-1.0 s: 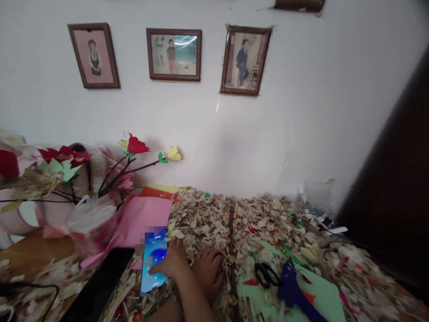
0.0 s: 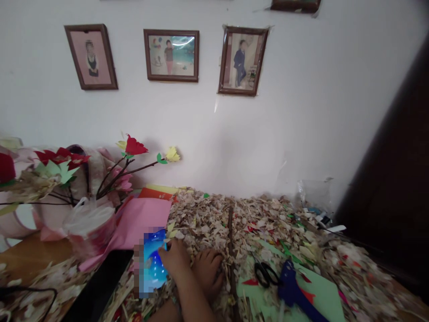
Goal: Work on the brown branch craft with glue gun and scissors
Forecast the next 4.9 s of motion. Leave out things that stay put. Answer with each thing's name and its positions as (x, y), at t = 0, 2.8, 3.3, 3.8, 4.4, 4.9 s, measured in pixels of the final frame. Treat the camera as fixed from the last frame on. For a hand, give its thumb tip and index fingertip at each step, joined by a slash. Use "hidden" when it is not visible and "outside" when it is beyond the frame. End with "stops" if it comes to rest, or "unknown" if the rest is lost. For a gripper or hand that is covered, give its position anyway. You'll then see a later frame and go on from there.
left hand: (221, 276)/(225, 259) (225, 277)/(227, 274) (220, 271)/(227, 270) (221, 270)/(226, 271) (221, 269)/(225, 272) (219, 263)/(219, 241)
right hand: (162, 249)/(166, 246) (208, 229)/(210, 229) (221, 218)/(222, 216) (213, 224)/(215, 224) (217, 212)/(218, 209) (214, 218)/(217, 222)

